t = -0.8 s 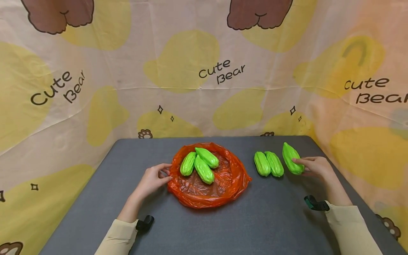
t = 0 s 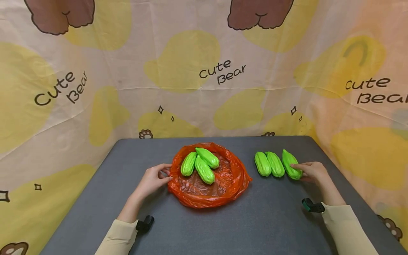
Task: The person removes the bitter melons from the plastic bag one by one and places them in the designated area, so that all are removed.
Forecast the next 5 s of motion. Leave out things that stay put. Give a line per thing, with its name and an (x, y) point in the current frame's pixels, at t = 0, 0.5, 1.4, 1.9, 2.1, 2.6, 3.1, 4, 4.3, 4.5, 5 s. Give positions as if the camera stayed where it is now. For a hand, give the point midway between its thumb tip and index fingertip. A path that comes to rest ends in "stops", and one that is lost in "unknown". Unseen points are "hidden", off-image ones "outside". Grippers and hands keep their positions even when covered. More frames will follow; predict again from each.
right hand: (294, 167) (292, 168) (290, 166) (291, 166) (291, 166) (291, 166) (293, 164) (290, 153) (281, 150) (274, 148) (257, 145)

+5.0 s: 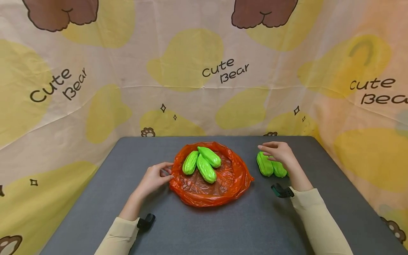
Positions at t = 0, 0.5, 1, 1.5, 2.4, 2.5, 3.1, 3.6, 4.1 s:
right hand: (259, 145) (243, 142) (230, 143) (220, 146) (214, 154) (213, 155) (210, 158) (210, 160) (212, 156)

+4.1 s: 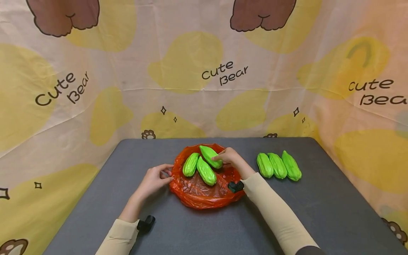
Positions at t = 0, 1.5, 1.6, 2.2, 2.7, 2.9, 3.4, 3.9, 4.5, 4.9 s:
green bitter melon: (212, 157) (228, 155) (230, 156) (239, 159) (244, 163) (246, 166) (254, 172) (260, 179) (267, 188) (274, 191)
right hand: (212, 158) (231, 158) (233, 158) (241, 162) (247, 167) (249, 169) (257, 175) (263, 183) (269, 193) (275, 197)

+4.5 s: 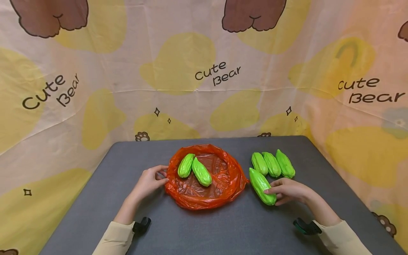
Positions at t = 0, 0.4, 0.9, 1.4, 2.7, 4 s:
green bitter melon: (262, 187) (268, 189) (273, 191) (272, 192) (270, 192) (268, 192)
right hand: (264, 191) (270, 195) (276, 197) (273, 196) (273, 191) (275, 183)

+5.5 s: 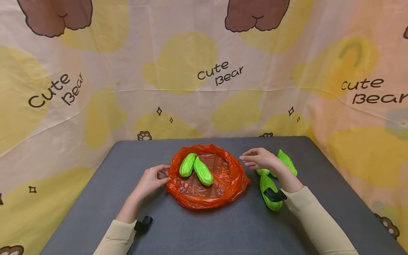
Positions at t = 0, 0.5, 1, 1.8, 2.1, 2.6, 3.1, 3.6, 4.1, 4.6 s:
right hand: (239, 158) (226, 157) (213, 159) (202, 163) (200, 165) (198, 168) (198, 169) (199, 170) (199, 166) (203, 162)

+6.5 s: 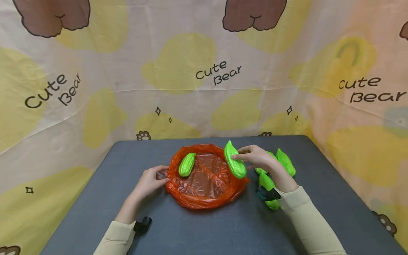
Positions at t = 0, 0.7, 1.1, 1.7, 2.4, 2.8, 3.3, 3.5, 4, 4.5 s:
green bitter melon: (235, 161) (250, 161) (258, 161) (267, 164) (276, 169) (280, 174) (284, 180) (287, 183) (289, 191) (289, 193)
right hand: (232, 155) (248, 154) (255, 155) (266, 157) (275, 163) (279, 168) (283, 173) (285, 176) (288, 184) (286, 186)

